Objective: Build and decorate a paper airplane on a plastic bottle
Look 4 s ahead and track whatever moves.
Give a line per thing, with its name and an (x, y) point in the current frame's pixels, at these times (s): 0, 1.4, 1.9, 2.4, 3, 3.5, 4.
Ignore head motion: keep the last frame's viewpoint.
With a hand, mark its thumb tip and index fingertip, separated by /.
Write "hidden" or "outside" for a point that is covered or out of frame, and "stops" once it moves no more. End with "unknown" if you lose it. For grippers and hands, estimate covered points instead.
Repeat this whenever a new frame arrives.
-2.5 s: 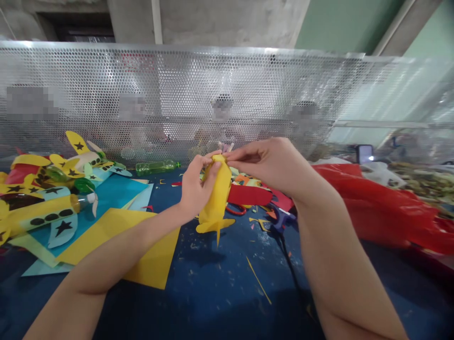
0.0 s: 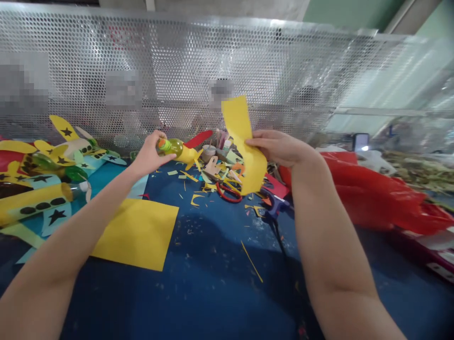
yellow paper-wrapped bottle airplane: (179, 152) (180, 171) stops
yellow paper strip: (245, 144) (211, 221) stops
red paper wing cutout: (198, 140) (187, 178) stops
left hand: (175, 156)/(166, 142) (212, 252)/(216, 238) (211, 256)/(218, 230) (210, 259)/(218, 231) (209, 259)/(219, 231) (209, 259)/(218, 232) (205, 254)/(218, 232)
right hand: (243, 140)/(237, 143) (251, 156)/(258, 154) (251, 151)/(270, 145) (252, 153)/(269, 145) (259, 153)/(270, 145) unknown

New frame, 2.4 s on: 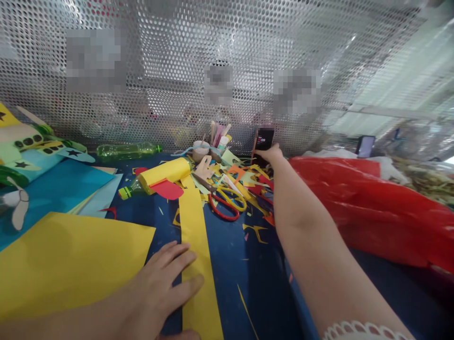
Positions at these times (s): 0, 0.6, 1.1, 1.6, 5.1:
left hand: (189, 334)/(205, 282) (188, 337)/(206, 281) (188, 334)/(205, 282) (183, 320)/(205, 281) (191, 332)/(205, 283)

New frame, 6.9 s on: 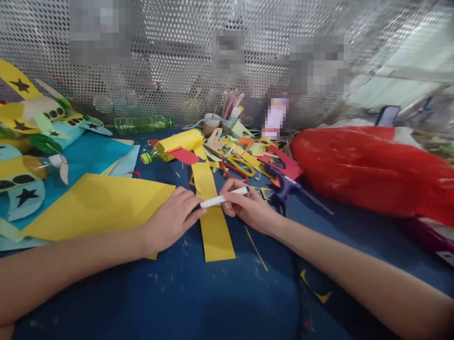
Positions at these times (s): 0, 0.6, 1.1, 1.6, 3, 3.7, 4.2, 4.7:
yellow paper strip: (211, 212) (211, 212) (212, 210) (215, 217) (216, 218) (216, 218) (218, 218) (218, 221)
white marker pen: (223, 197) (233, 208) (241, 184) (239, 194) (235, 198) (239, 192) (241, 187) (239, 184)
left hand: (208, 208)/(204, 208) (215, 217)/(202, 227) (207, 217)/(204, 215) (208, 225)/(211, 222) (208, 224)/(212, 220) (208, 223)/(211, 221) (209, 225)/(211, 221) (197, 210)/(199, 217)
right hand: (221, 193)/(225, 196) (218, 204)/(230, 206) (233, 173)/(232, 182) (226, 183)/(240, 192) (220, 190)/(235, 198) (227, 184)/(238, 191) (233, 173)/(237, 187) (234, 175)/(238, 182)

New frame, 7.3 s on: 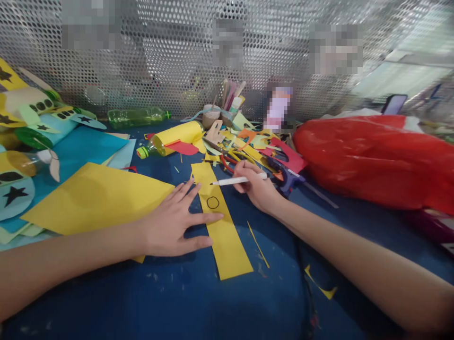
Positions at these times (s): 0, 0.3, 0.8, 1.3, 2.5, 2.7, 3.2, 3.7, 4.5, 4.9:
white marker pen: (239, 179) (235, 185) (234, 186) (233, 187) (228, 183) (227, 183) (228, 174) (226, 178) (226, 174) (229, 173)
right hand: (234, 165)/(240, 178) (225, 174)/(240, 182) (224, 174)/(238, 183) (223, 175)/(239, 184) (221, 172)/(232, 180) (219, 172)/(231, 180) (226, 164)/(234, 175) (222, 167)/(232, 178) (222, 165)/(229, 174) (226, 165)/(234, 174)

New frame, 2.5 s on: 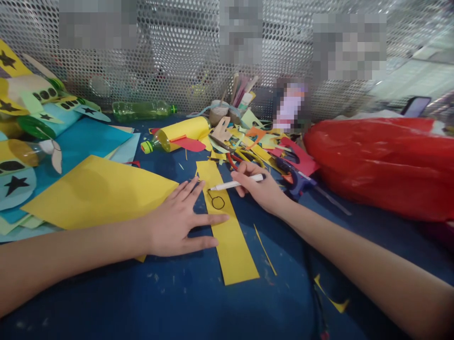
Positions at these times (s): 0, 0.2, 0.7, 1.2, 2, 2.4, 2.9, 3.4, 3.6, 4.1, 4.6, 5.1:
yellow paper strip: (225, 220) (225, 220) (225, 221) (225, 220) (225, 220) (225, 220) (225, 221) (225, 221) (226, 221) (227, 224) (228, 227) (229, 239)
white marker pen: (237, 183) (236, 183) (237, 173) (234, 177) (234, 173) (237, 173) (241, 175) (245, 178) (247, 179) (249, 182) (251, 170) (247, 166)
right hand: (230, 171)/(241, 180) (228, 171)/(240, 180) (235, 163)/(242, 175) (230, 166)/(240, 178) (231, 164)/(237, 173) (234, 164)/(243, 174) (241, 168)/(249, 175) (244, 167)/(255, 176) (245, 168)/(254, 177) (246, 167)/(255, 176) (268, 144)/(256, 167) (275, 142)/(253, 163)

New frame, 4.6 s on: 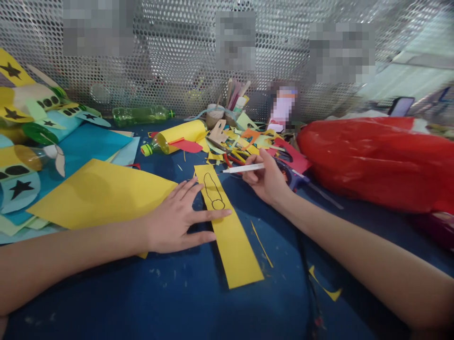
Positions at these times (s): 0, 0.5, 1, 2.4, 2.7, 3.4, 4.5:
yellow paper strip: (226, 223) (226, 235) (226, 234) (233, 248) (227, 235) (219, 236) hidden
white marker pen: (245, 168) (242, 164) (246, 163) hidden hidden (236, 165) (233, 196)
left hand: (217, 236)/(228, 213) (195, 216)/(211, 190) (194, 213)/(200, 206) (240, 199)/(260, 217) (220, 203)/(221, 193) (204, 205)/(209, 167) unknown
right hand: (260, 143)/(250, 165) (266, 142)/(247, 162) (238, 164)/(244, 161) unknown

